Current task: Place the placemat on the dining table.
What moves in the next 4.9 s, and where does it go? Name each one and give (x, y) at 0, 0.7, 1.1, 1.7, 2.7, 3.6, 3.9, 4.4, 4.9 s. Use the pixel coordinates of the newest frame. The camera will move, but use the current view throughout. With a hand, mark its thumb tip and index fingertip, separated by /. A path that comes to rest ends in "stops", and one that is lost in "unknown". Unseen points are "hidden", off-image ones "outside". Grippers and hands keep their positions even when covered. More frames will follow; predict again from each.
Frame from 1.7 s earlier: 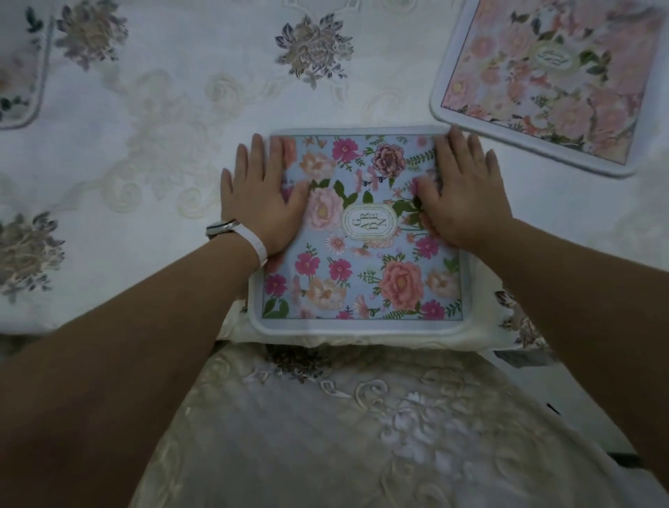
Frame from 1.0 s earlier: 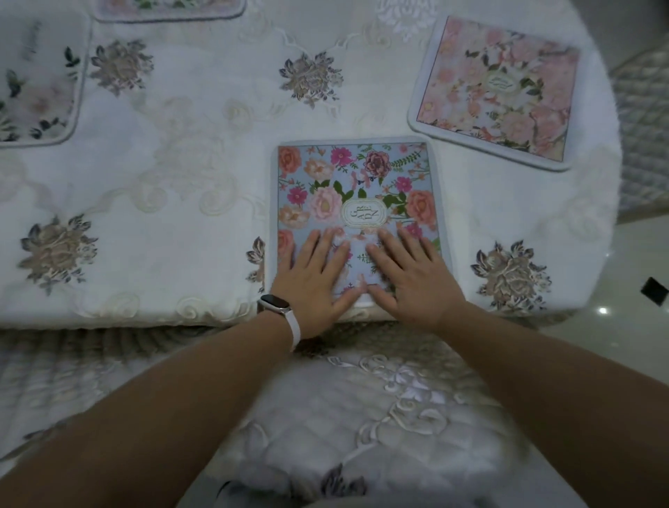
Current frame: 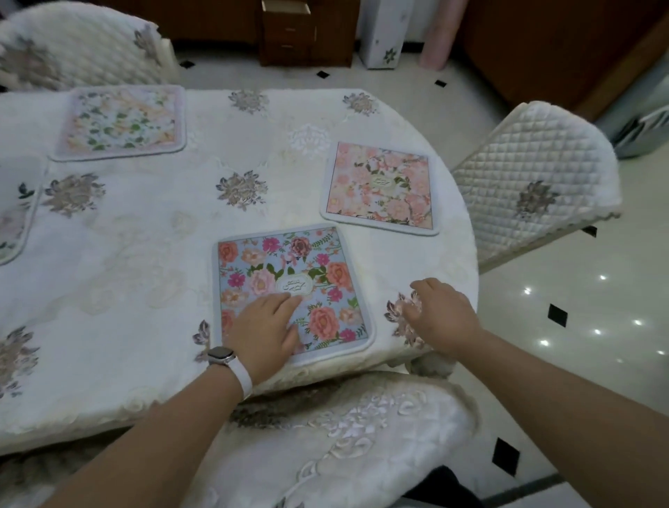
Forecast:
left hand: (293, 324)/(294, 303) (474, 286)/(453, 272) (530, 256)/(513, 243) (479, 230)/(463, 220) (400, 215)/(383, 211) (384, 205)/(386, 211) (407, 209)/(413, 212) (420, 217)/(423, 224) (402, 202)/(372, 202)
right hand: (406, 301)/(412, 287) (549, 262)/(538, 251) (615, 240)/(598, 228) (551, 205)/(534, 191) (443, 158)/(433, 153) (410, 147)/(399, 144) (408, 140)/(403, 144) (398, 139)/(393, 143) (400, 193)/(375, 188)

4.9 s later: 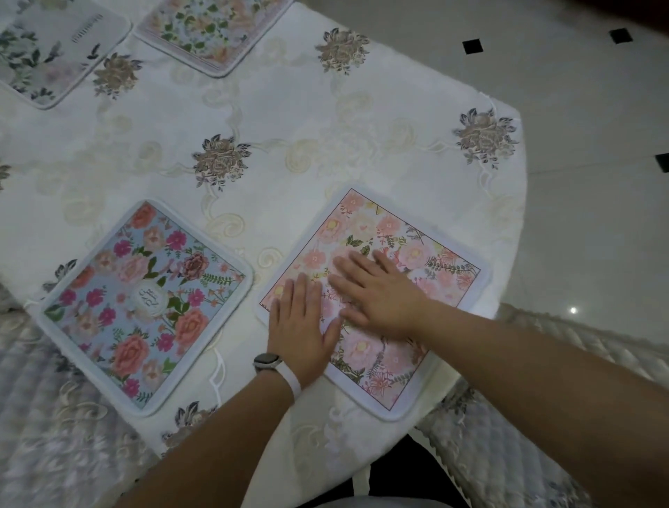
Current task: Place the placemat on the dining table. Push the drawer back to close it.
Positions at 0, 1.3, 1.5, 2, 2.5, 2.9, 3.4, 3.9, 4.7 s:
left hand: (336, 318)/(314, 283) (310, 310)/(278, 275) (340, 343)/(307, 300) (413, 398)/(374, 336) (359, 300)/(328, 254) (315, 315)/(300, 283) (362, 335)/(363, 303) (573, 457)/(574, 396) outside
right hand: (342, 306)/(332, 271) (420, 259)/(433, 224) (428, 281)/(448, 247) (381, 339)/(379, 305) (389, 279)/(391, 241) (438, 291)/(450, 256) (503, 363)/(515, 342) outside unknown

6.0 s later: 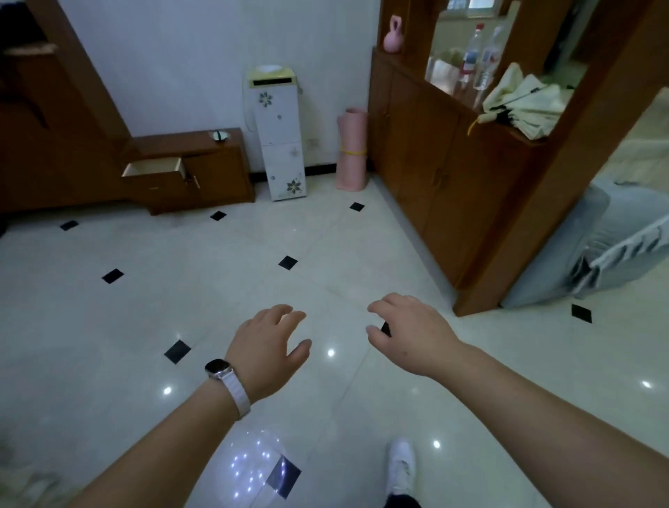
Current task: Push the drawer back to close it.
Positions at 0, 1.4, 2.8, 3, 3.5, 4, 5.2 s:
left hand: (308, 341)/(301, 317) (114, 171)/(107, 173) (88, 118)/(84, 121) (74, 115)/(72, 119) (64, 104)/(67, 106) (88, 115)/(91, 120) (136, 174)/(134, 168)
right hand: (368, 323)/(368, 305) (158, 147)/(159, 146) (122, 106)/(125, 109) (111, 103)/(114, 104) (99, 95)/(104, 97) (120, 109)/(124, 111) (153, 177)/(154, 168)

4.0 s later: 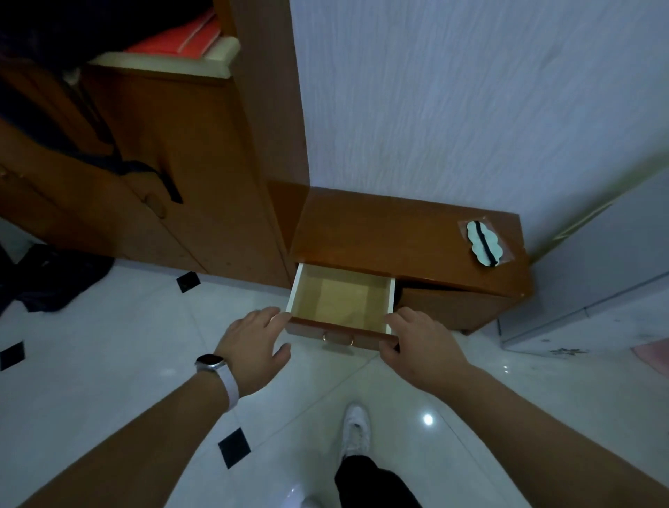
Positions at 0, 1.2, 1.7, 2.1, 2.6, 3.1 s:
wooden drawer with metal handle: (342, 305) (341, 304) (344, 294) (345, 291) (347, 284) (348, 279)
left hand: (288, 345)/(285, 321) (317, 321)/(312, 291) (321, 307)/(318, 272) (324, 301)/(325, 265) (326, 283)/(320, 252) (326, 272)/(321, 249)
right hand: (381, 337)/(383, 320) (346, 334)/(349, 304) (349, 313)/(359, 280) (350, 306)/(361, 272) (358, 291)/(372, 260) (361, 281)/(372, 257)

